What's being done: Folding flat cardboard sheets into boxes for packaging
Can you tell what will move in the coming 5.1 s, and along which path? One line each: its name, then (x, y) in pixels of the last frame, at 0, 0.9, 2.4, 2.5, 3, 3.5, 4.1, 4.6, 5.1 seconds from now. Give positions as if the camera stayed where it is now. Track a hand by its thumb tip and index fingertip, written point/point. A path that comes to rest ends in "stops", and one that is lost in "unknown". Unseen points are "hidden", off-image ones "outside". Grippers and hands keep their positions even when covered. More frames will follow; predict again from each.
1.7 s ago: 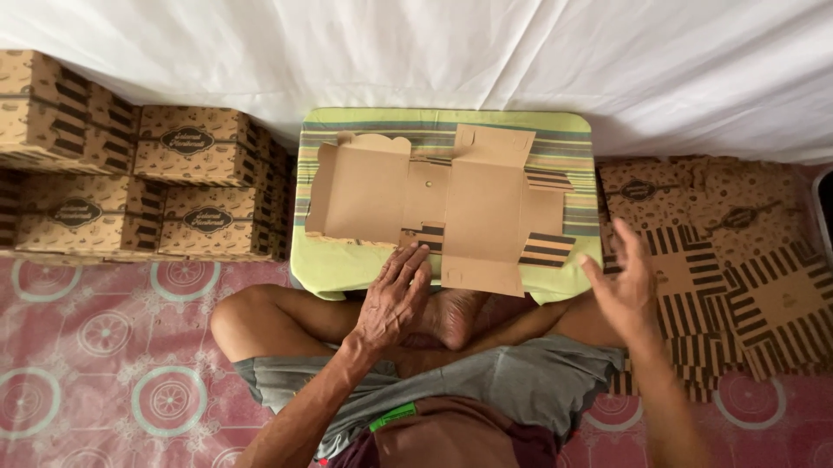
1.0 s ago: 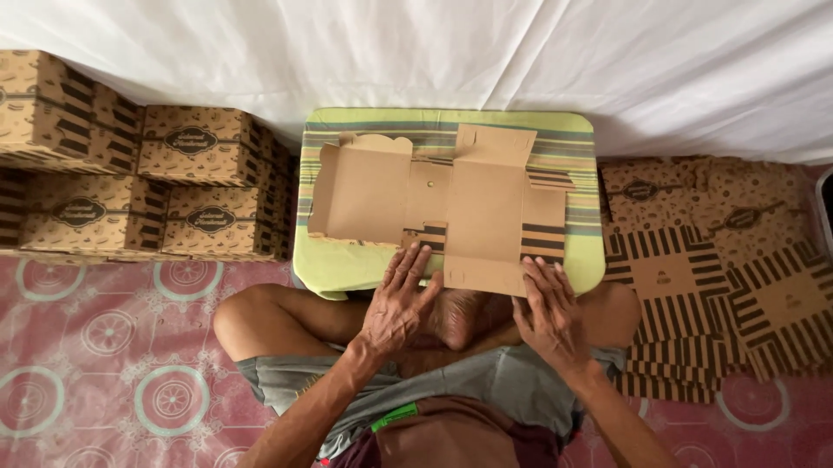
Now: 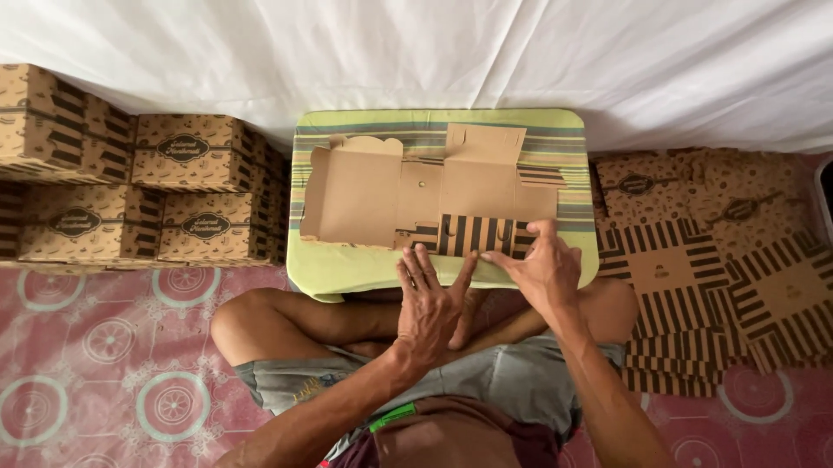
left hand: (453, 284)/(474, 249) (458, 283)/(467, 246) (390, 278)/(376, 239) (381, 277)/(365, 238) (362, 277)/(339, 234) (368, 273)/(342, 234) (375, 272)/(387, 234) (351, 277)/(376, 230) (378, 280)/(383, 232)
right hand: (484, 255)/(529, 232) (486, 253)/(535, 232) (445, 281)/(425, 245) (444, 282)/(424, 246) (449, 279)/(426, 247) (476, 282)/(458, 250) (451, 291)/(439, 245) (473, 287)/(465, 247) (474, 283)/(480, 249)

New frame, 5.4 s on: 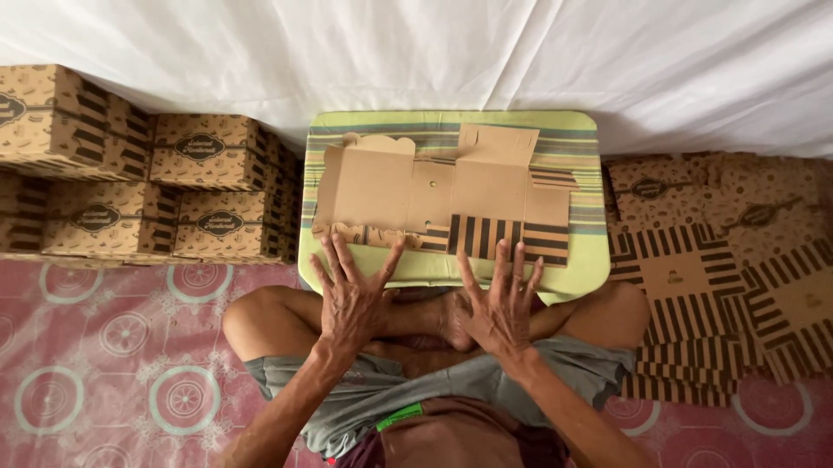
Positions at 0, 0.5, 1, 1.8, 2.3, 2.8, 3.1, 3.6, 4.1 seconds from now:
left hand: (390, 289)/(400, 239) (373, 274)/(401, 238) (363, 276)/(400, 239) (365, 279)/(393, 238) (367, 277)/(384, 239) (383, 290)/(382, 237) (385, 284)/(369, 232) (394, 284)/(376, 230) (347, 247)/(312, 214)
right hand: (459, 290)/(459, 253) (464, 290)/(452, 249) (493, 292)/(488, 259) (488, 311)/(515, 274) (425, 296)/(427, 251) (422, 299)/(448, 241) (418, 295)/(433, 241) (422, 285)/(436, 233) (556, 288)/(587, 262)

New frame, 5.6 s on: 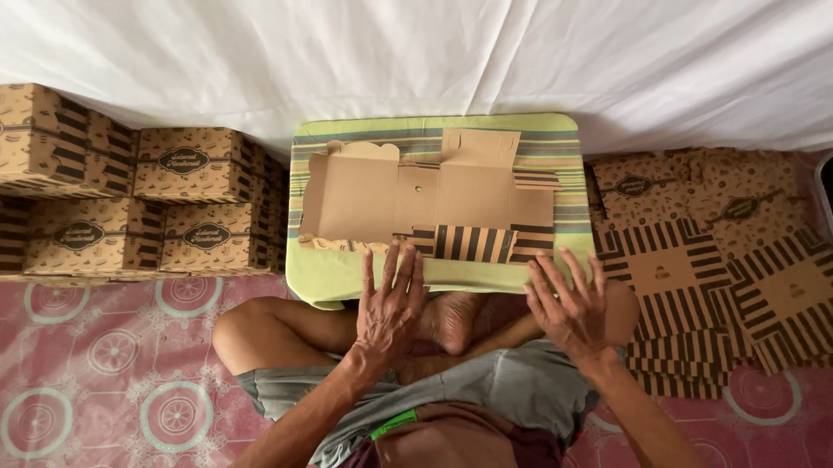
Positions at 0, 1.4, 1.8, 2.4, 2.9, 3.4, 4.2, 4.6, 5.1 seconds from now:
brown cardboard box blank with striped flaps: (435, 203) (435, 203) (435, 203) (435, 203) (433, 207) (443, 220) (442, 228) (452, 233) (455, 193)
left hand: (423, 281)/(421, 252) (401, 280)/(400, 253) (427, 285)/(420, 255) (399, 309)/(403, 293) (296, 233)/(285, 235) (308, 216)/(303, 225) (306, 215)/(312, 231) (325, 197)/(326, 205) (387, 73)/(382, 82)
right hand: (528, 281)/(531, 261) (550, 290)/(556, 263) (537, 285)/(562, 252) (565, 210)/(574, 183) (553, 188)/(552, 172) (563, 212)/(574, 207) (561, 228)/(563, 220) (569, 259)/(576, 260) (500, 265)/(510, 254)

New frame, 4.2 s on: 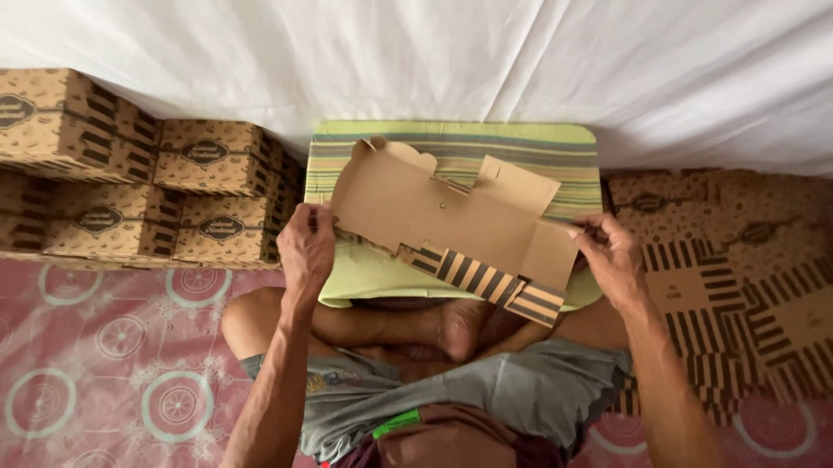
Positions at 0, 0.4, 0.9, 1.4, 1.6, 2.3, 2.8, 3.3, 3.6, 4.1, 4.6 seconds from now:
brown cardboard box blank with striped flaps: (456, 225) (465, 231) (472, 190) (470, 181) (472, 180) (462, 172) (446, 179) stops
left hand: (324, 205)/(328, 221) (343, 189)/(343, 197) (414, 69)/(408, 78) (400, 168)/(388, 151) (447, 209)/(411, 187) (389, 214)/(389, 228) (417, 253)/(417, 271) (417, 256)/(418, 269) (418, 263)/(413, 257) (432, 259)/(414, 253) (432, 261)/(416, 255)
right hand: (572, 233)/(575, 225) (579, 263)/(586, 265) (511, 265)/(521, 255) (517, 256)/(525, 250) (516, 252)/(526, 248) (536, 228)/(575, 219) (541, 190)/(552, 182) (449, 264)/(461, 259) (444, 257)/(450, 261) (445, 250)/(450, 257) (448, 248)/(450, 257)

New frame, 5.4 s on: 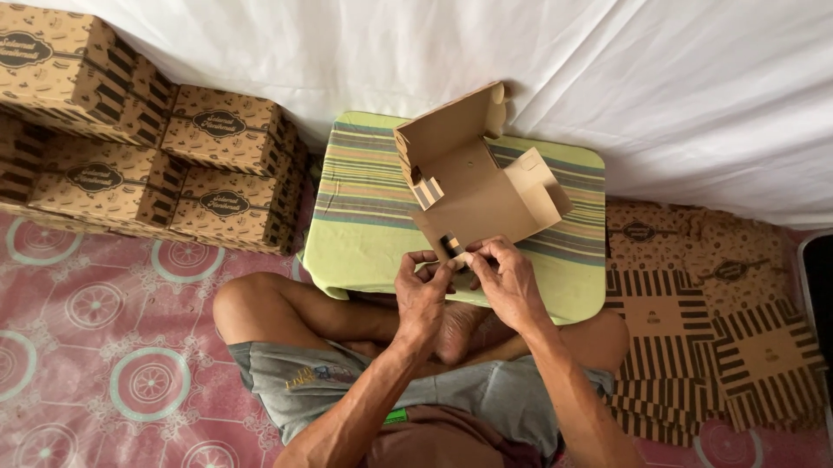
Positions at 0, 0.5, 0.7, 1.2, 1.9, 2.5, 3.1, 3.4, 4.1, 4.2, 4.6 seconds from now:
left hand: (451, 263)/(438, 257) (462, 260)/(453, 266) (465, 261)/(455, 271) (457, 261)/(458, 263) (463, 256)/(478, 243) (414, 203)/(389, 174) (417, 167)/(405, 180) (428, 171)/(421, 188) (423, 182)/(419, 199) (424, 183)/(419, 198) (409, 207)/(403, 214)
right hand: (468, 252)/(469, 268) (477, 256)/(474, 245) (476, 260)/(468, 253) (478, 257)/(464, 251) (487, 254)/(487, 246) (488, 278)/(491, 279) (479, 265)/(483, 270) (472, 267)/(475, 265) (452, 234)/(450, 221) stops

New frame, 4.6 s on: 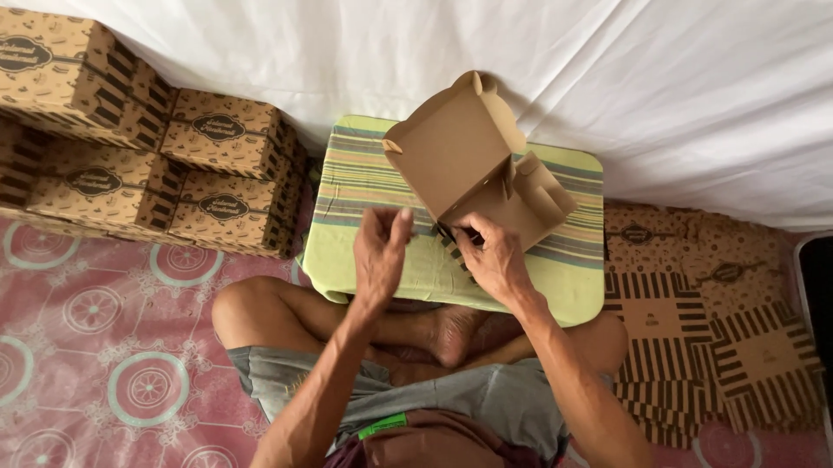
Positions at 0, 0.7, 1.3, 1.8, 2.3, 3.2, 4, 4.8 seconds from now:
left hand: (413, 211)/(406, 218) (443, 229)/(439, 243) (437, 236)/(437, 248) (445, 232)/(443, 245) (444, 228)/(445, 243) (439, 235)/(442, 246) (444, 234)/(445, 244) (438, 228)/(436, 244)
right hand: (457, 234)/(450, 229) (462, 231)/(456, 230) (461, 230)/(457, 231) (460, 234)/(455, 231) (450, 227)/(448, 227) (449, 223)/(450, 230) (452, 228)/(452, 230) (446, 221)/(448, 218)

